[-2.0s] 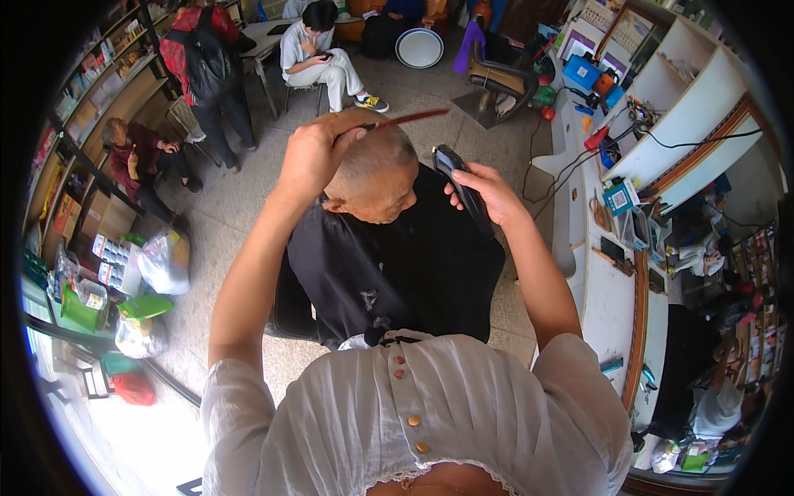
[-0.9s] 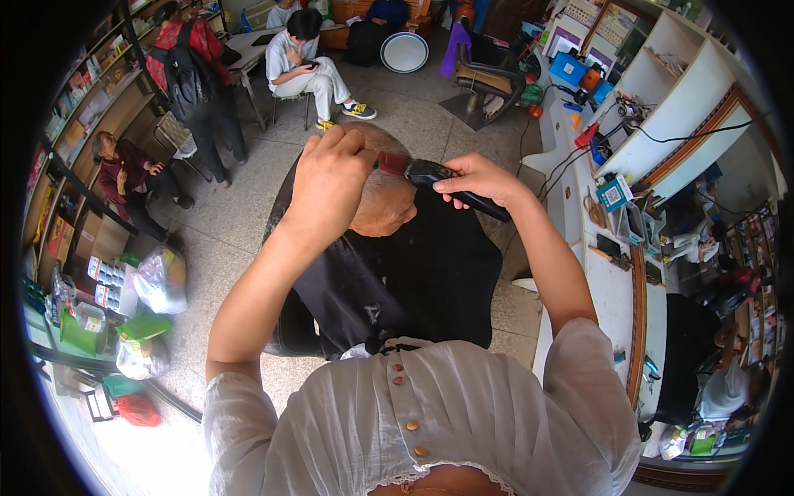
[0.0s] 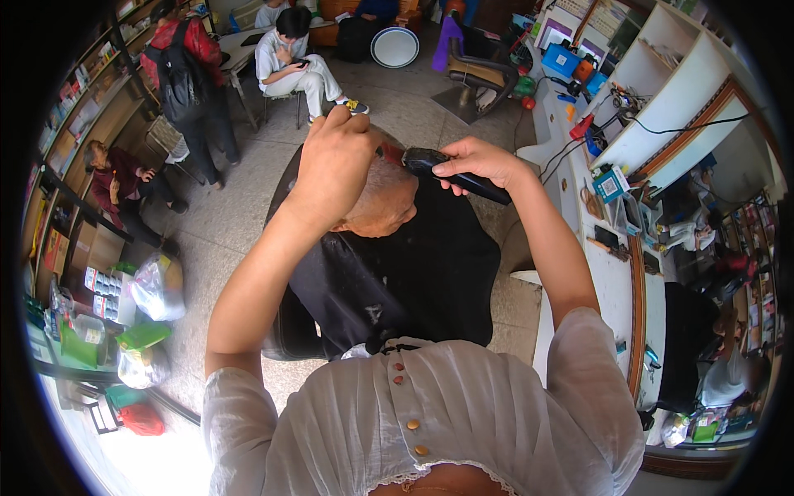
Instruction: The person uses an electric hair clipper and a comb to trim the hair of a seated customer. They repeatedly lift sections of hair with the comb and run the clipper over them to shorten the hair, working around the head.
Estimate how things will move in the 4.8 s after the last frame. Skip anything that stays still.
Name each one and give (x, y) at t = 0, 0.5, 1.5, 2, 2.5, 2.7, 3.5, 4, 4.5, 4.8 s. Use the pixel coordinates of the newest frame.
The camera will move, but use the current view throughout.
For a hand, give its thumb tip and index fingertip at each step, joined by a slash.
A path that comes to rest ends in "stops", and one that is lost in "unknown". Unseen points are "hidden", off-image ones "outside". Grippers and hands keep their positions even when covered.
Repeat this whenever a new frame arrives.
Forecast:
black electric hair clipper: (455, 175) (475, 198) (464, 190) (461, 183) (456, 175) (450, 167) (446, 158) (453, 162) stops
red comb with black handle: (386, 151) (392, 157) (398, 149) (398, 162) (390, 141) (388, 136) (379, 131) (379, 133) (376, 150) (371, 136)
left hand: (364, 153)/(376, 145) (368, 150)/(374, 140) (373, 138)/(385, 130) (373, 145)/(376, 138) (371, 132)/(374, 122) (373, 134)/(374, 125) (363, 131)/(365, 122) (359, 126)/(361, 117) (348, 137)/(351, 127) (346, 128)/(349, 116)
right hand: (435, 170)/(435, 175) (452, 185)/(450, 188) (440, 186)/(439, 187) (437, 177)/(436, 180) (433, 172)/(430, 175) (428, 163)/(424, 165) (422, 157)/(420, 159) (430, 163)/(431, 167) (430, 156)/(429, 160) (430, 161)/(436, 166)

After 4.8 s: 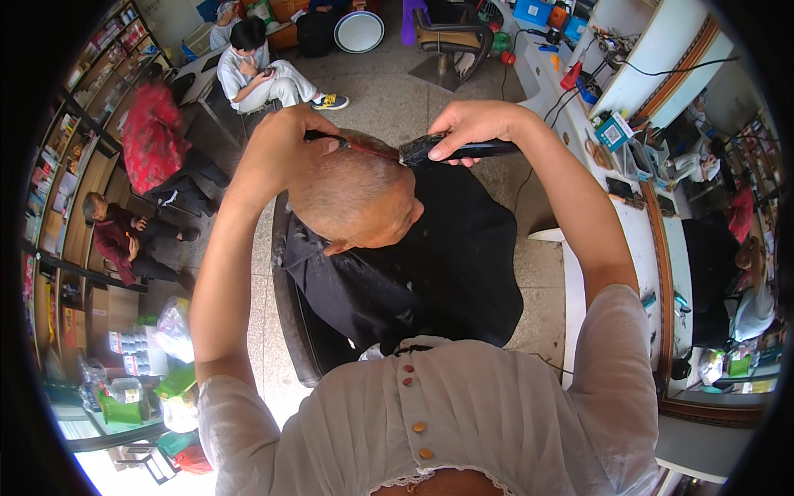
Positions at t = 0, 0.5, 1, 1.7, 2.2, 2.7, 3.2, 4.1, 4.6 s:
black electric hair clipper: (458, 148) (454, 138) (434, 129) (432, 134) (463, 145) (460, 126) (473, 135) (474, 162) (471, 193)
red comb with black handle: (360, 146) (367, 162) (344, 137) (343, 138) (367, 95) (365, 95) (370, 95) (379, 99) (383, 99)
left hand: (330, 145)/(330, 130) (330, 158)/(331, 147) (326, 140)/(326, 126) (323, 138)/(322, 125) (323, 121)/(319, 127) (323, 121)/(319, 129) (327, 119)/(323, 128) (335, 119)/(330, 128) (338, 122)/(334, 127)
right hand: (432, 159)/(439, 160) (426, 147)/(429, 150) (408, 141)/(417, 144) (404, 135)/(407, 139) (456, 158)/(437, 132) (450, 138)/(419, 124) (455, 145)/(433, 131) (452, 166)/(451, 157) (443, 197)/(442, 185)

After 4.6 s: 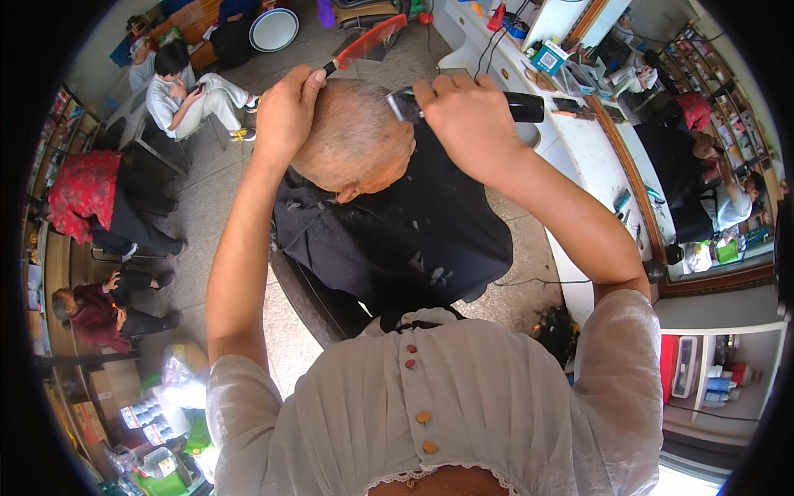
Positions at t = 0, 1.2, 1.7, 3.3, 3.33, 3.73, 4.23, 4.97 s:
black electric hair clipper: (465, 105) (480, 136) (462, 96) (431, 188) (446, 186) (456, 185) (438, 200) (440, 256)
red comb with black handle: (360, 47) (358, 209) (346, 67) (362, 83) (362, 83) (369, 85) (367, 85) (364, 165)
left hand: (321, 74)/(313, 83) (317, 204)/(310, 207) (300, 111)/(296, 114) (321, 112)/(322, 108) (322, 111)/(322, 108) (325, 111)/(323, 110) (325, 112)/(326, 106) (330, 198)/(323, 193)
right hand: (441, 115)/(437, 105) (463, 143)/(469, 121) (439, 100)/(432, 99) (420, 181)/(425, 160) (431, 180)/(437, 160) (436, 179)/(444, 161) (421, 197)/(430, 182) (420, 260)/(439, 230)

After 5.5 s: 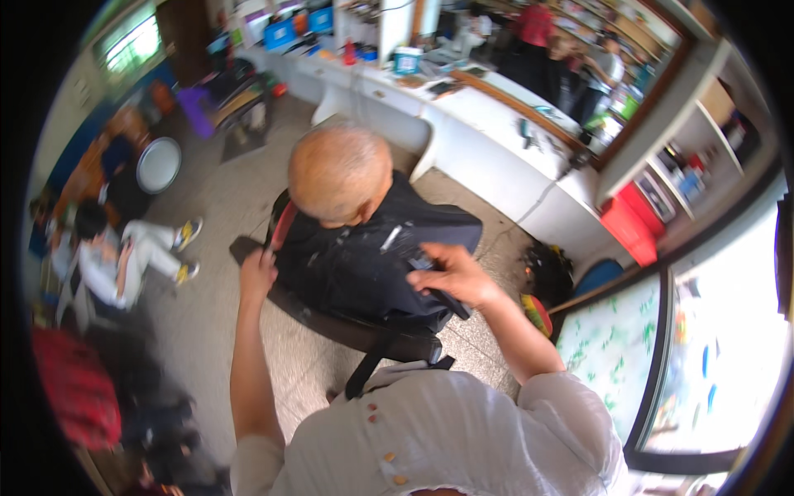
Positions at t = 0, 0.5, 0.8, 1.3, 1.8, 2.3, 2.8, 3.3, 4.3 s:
black electric hair clipper: (429, 274) (271, 283) (238, 235) (237, 177) (256, 187) (271, 187) (275, 153) (338, 118) (374, 120)
red comb with black handle: (282, 228) (203, 289) (205, 232) (196, 200) (270, 134) (378, 85) (447, 135) (439, 153) (427, 153)
left hand: (270, 249)/(273, 261) (197, 312)/(205, 318) (196, 258)/(198, 265) (189, 216)/(191, 220) (256, 145)/(257, 150) (349, 102)/(353, 114) (413, 153)/(447, 133) (396, 166)/(414, 177) (394, 157)/(401, 174)
right hand: (409, 280)/(408, 270) (259, 263)/(260, 268) (232, 210)/(236, 219) (241, 154)/(239, 163) (267, 167)/(270, 176) (274, 175)/(285, 183) (286, 142)/(287, 157) (342, 114)/(350, 121) (375, 115)/(382, 126)

